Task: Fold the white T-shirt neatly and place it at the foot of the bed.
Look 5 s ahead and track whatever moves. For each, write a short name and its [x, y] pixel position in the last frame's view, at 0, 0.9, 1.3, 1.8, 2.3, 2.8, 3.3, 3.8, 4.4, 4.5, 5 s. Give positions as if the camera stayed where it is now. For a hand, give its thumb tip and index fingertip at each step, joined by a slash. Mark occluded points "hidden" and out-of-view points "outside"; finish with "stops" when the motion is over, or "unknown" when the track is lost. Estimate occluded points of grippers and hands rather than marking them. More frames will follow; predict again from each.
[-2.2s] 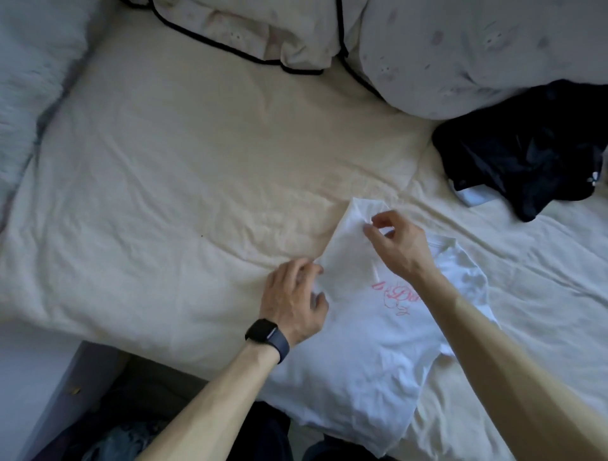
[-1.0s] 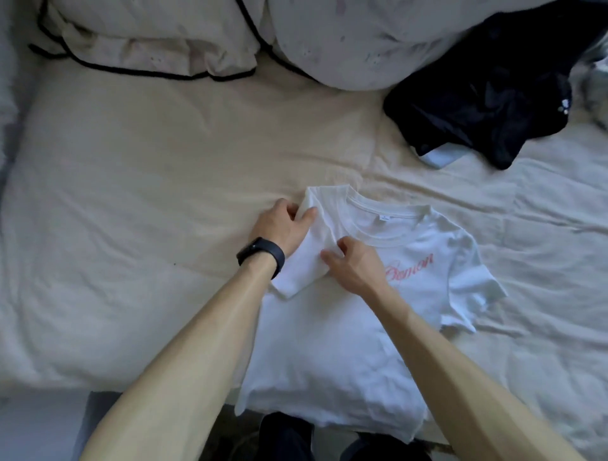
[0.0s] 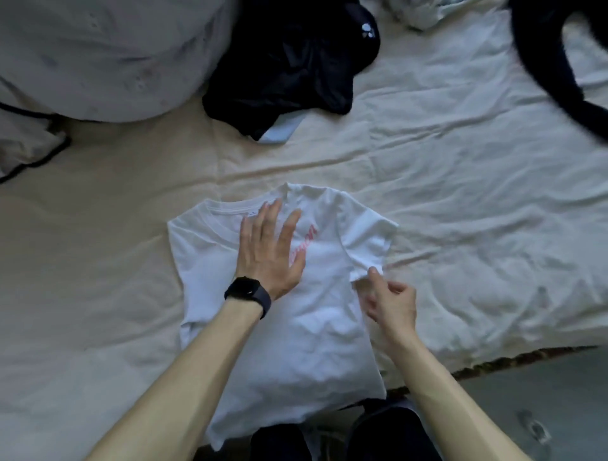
white T-shirt with red lettering: [283, 314] [307, 306] [306, 311] [284, 316] [285, 309] [289, 310] [277, 306] [269, 305] [275, 305] [276, 308] [282, 336]
left hand: [301, 250]/[293, 211] [375, 218]/[378, 211] [349, 232]/[355, 234] [315, 227]/[292, 220] [333, 218]/[329, 209] [317, 229]/[311, 197] [227, 255]/[205, 228] [232, 247]/[221, 212] [226, 405]/[200, 377] [229, 413]/[202, 401] outside
right hand: [367, 266]/[376, 286] [371, 265]/[378, 266] [366, 282]/[372, 278] [354, 279]/[347, 291] [351, 280]/[346, 280] [343, 272]/[341, 291] [299, 250]/[304, 217] [288, 218]/[289, 184] [347, 354]/[376, 338] [349, 377]/[368, 366] [388, 415]/[390, 421]

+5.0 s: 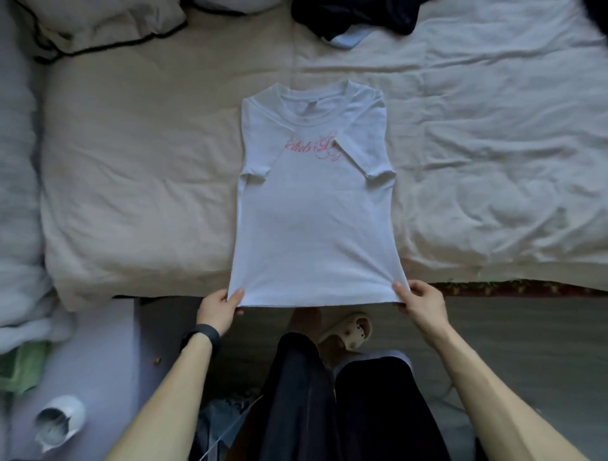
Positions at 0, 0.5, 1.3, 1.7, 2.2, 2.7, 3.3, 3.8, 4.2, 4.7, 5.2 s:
white T-shirt with red lettering: [316, 200] [323, 277] [319, 196] [321, 190] [319, 187] [320, 189] [321, 194] [320, 191] [326, 190] [329, 183] [305, 180]
left hand: [242, 289]/[242, 298] [218, 363]/[224, 359] [233, 158]/[233, 168] [245, 140]/[242, 151] [301, 188]/[290, 160] [312, 185]/[310, 156] [290, 217]/[283, 192] [391, 249]/[392, 211] [398, 243]/[391, 212] [377, 206]/[375, 196] [343, 209]/[343, 202]
right hand: [394, 283]/[394, 291] [427, 363]/[425, 366] [413, 167]/[411, 179] [404, 152]/[403, 159] [344, 179]/[360, 161] [333, 190]/[344, 164] [381, 238]/[385, 213] [426, 240]/[424, 211] [433, 241]/[426, 213] [402, 153]/[399, 174] [374, 151]/[375, 149]

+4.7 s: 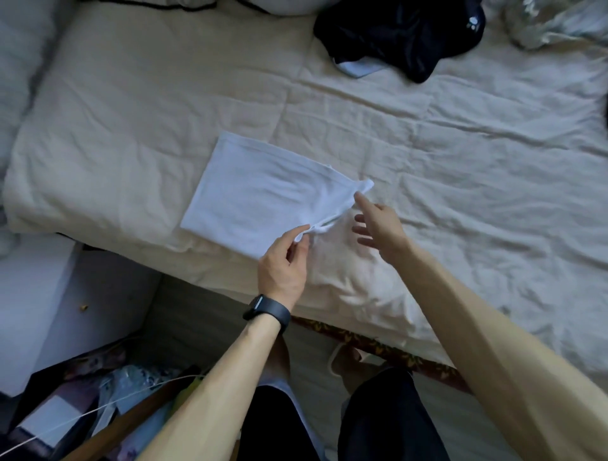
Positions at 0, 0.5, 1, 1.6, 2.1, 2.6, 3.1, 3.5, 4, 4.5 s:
white T-shirt with red lettering: [271, 198] [249, 186] [225, 195] [217, 190] [237, 191] [274, 228] [274, 235] [273, 234] hidden hidden
left hand: [304, 236]/[307, 226] [265, 227]/[270, 220] [177, 213]/[184, 220] [180, 220]/[180, 215] [196, 202]/[195, 219] [231, 213]/[220, 209] [273, 191]/[277, 182] [267, 190]/[267, 186] unknown
right hand: [356, 194]/[354, 214] [332, 183]/[333, 181] [219, 148]/[229, 149] [200, 141]/[207, 142] [238, 223]/[245, 230] [319, 248]/[325, 247] [320, 255]/[324, 261] [323, 263]/[324, 267] unknown

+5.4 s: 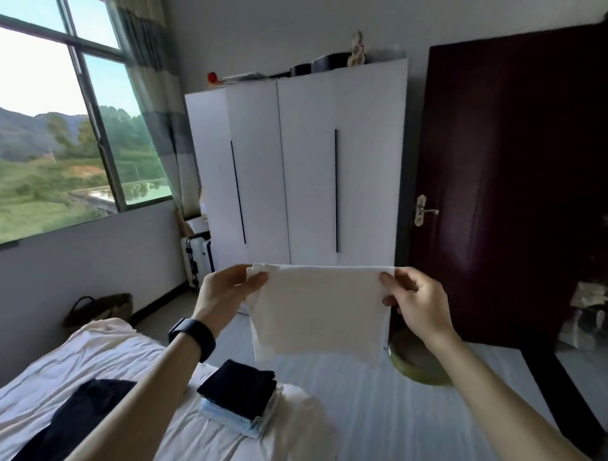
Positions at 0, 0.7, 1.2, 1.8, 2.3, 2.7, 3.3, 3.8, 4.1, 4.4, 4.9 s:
white T-shirt with red lettering: [321, 312] [366, 226] [330, 225] [284, 249] [264, 290] [256, 320] [236, 372] [239, 373] [237, 372] [237, 378] [240, 391]
left hand: [265, 277]/[263, 272] [337, 207]/[335, 205] [309, 217]/[307, 216] [269, 249]/[265, 255] [264, 303]/[262, 305] [266, 333]/[268, 338] [241, 397]/[247, 397] [258, 375]/[267, 380] [253, 375]/[262, 390] [238, 375]/[229, 393] [242, 388]/[234, 409]
right hand: [381, 274]/[384, 279] [396, 204]/[396, 205] [346, 206]/[346, 207] [287, 234]/[287, 234] [252, 279]/[252, 280] [237, 309]/[237, 310] [202, 381]/[202, 383] [226, 355]/[225, 355] [224, 357]/[216, 362] [232, 378]/[217, 392] [235, 390]/[219, 405]

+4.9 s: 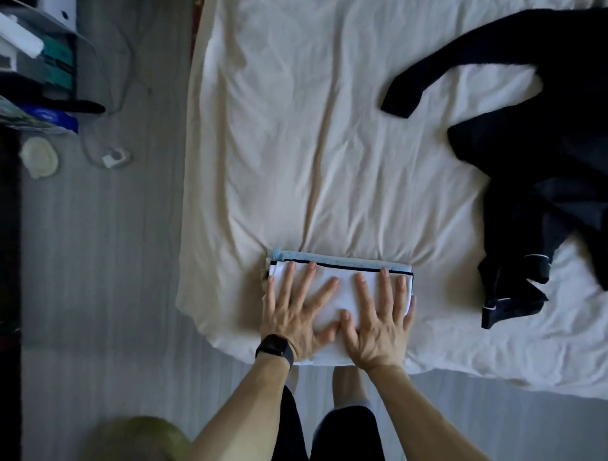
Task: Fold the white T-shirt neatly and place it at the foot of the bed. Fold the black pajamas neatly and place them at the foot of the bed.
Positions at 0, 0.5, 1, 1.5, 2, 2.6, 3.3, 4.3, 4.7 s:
white T-shirt with red lettering: [339, 312] [339, 312] [337, 333] stops
black pajama top with white piping: [546, 176] [546, 176] [546, 176] [546, 176] [546, 176] [546, 176] [546, 176] [546, 176] [587, 166]
left hand: [336, 319]/[329, 274] [335, 318]/[332, 275] [294, 343]/[302, 313] outside/[215, 422] unknown
right hand: [347, 309]/[366, 272] [345, 308]/[364, 274] [403, 375]/[399, 342] unknown

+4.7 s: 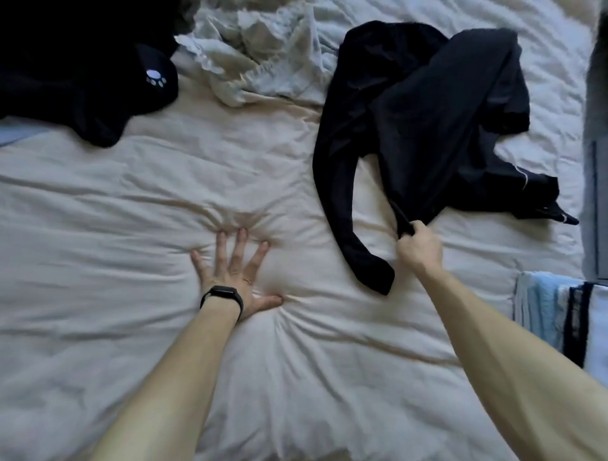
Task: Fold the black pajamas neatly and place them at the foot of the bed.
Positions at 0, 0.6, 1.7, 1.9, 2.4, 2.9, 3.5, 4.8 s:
black pajama top with white piping: [451, 133] [597, 262] hidden hidden hidden hidden hidden hidden
left hand: [285, 294]/[261, 239] [423, 459]/[475, 354] unknown
right hand: [411, 235]/[408, 229] outside unknown

